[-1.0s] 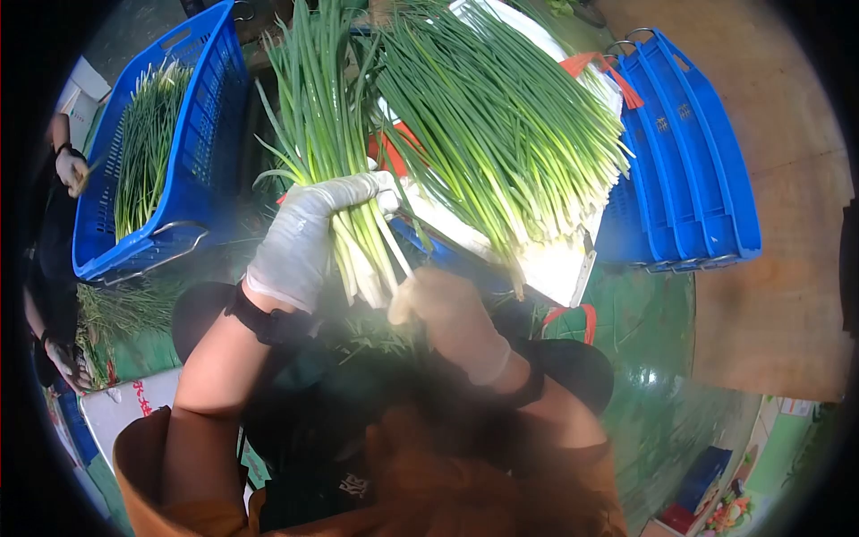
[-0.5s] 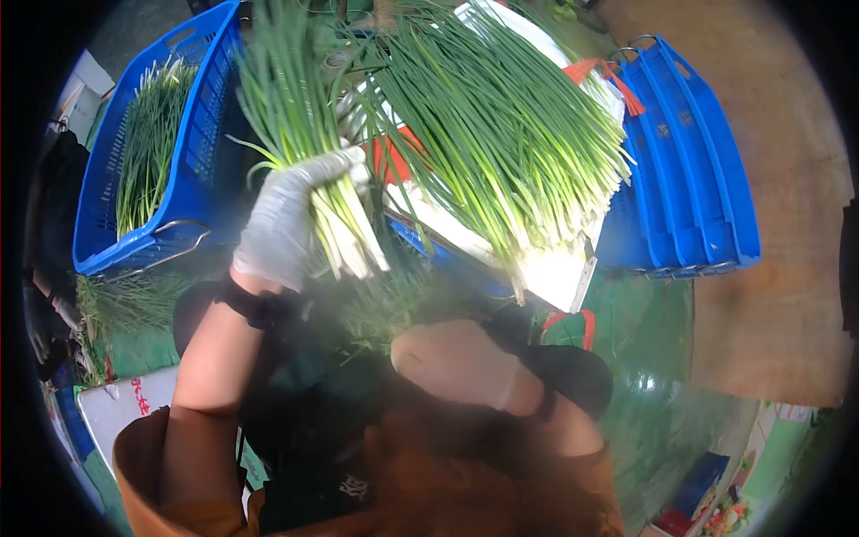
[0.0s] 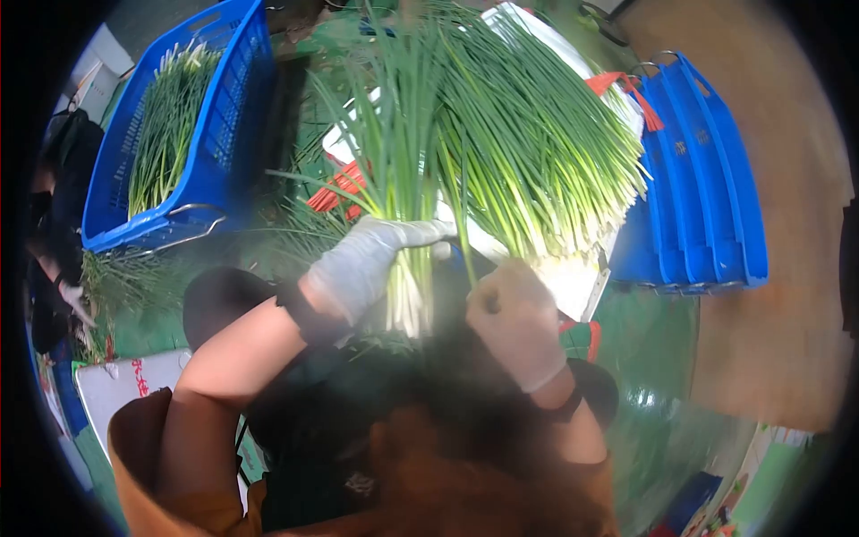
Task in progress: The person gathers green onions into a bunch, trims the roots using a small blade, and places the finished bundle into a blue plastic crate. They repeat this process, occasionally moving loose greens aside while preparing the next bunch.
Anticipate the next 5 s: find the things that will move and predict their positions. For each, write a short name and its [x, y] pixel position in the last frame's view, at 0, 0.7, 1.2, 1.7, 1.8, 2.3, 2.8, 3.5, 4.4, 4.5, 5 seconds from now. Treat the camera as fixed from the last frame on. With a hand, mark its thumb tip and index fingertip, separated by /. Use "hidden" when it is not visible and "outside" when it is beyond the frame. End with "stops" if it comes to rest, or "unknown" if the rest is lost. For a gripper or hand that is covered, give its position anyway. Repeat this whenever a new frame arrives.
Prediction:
bunch of green onions: [401, 181] [401, 188] [376, 171] [404, 200] [403, 198] [403, 194] [395, 195] [408, 189] [374, 159] [339, 131] [353, 136]
loose green onion leaf: hidden hidden hidden hidden hidden hidden hidden hidden [508, 207] [500, 188] hidden
left hand: [439, 229]/[444, 220] [425, 234]/[440, 229] [403, 214]/[416, 207] [444, 255]/[450, 251] [441, 251]/[448, 244] [441, 246]/[447, 229] [400, 231]/[421, 210] [434, 239]/[443, 234] [404, 181]/[417, 175] [373, 150]/[387, 143] [382, 152]/[396, 135]
right hand: [481, 295]/[491, 295] [464, 272]/[481, 279] [516, 252]/[522, 256] [459, 281]/[467, 274] [451, 286]/[463, 274] [442, 295]/[431, 309] [445, 299]/[445, 318] [433, 262]/[441, 261] [473, 264]/[459, 270] [477, 281]/[465, 294] [433, 273]/[439, 263]

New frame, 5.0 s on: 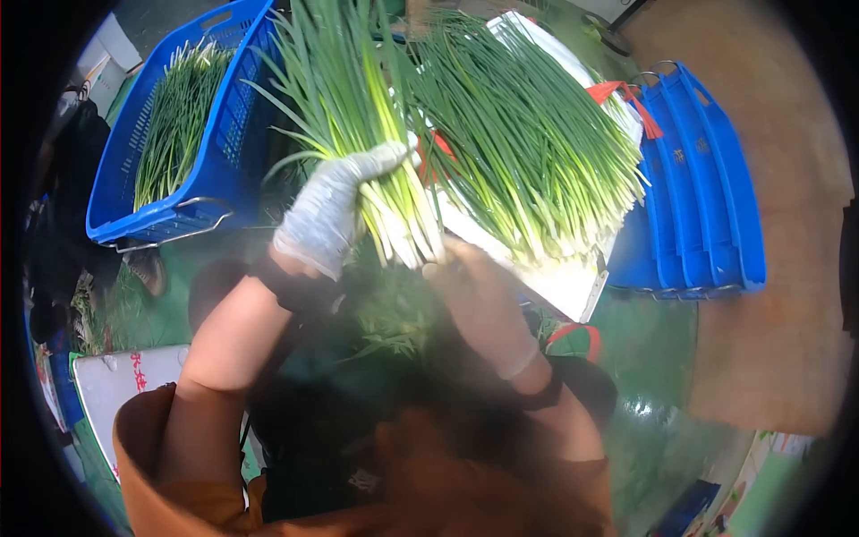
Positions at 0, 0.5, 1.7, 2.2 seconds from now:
bunch of green onions: [365, 134] [388, 163] [430, 169] [410, 178]
left hand: [393, 150]/[405, 136] [427, 191]/[444, 187] [454, 257]/[463, 224] [440, 240]/[447, 211]
right hand: [439, 267]/[444, 258] [461, 288]/[467, 292] [443, 338]/[456, 344] [448, 333]/[458, 348]

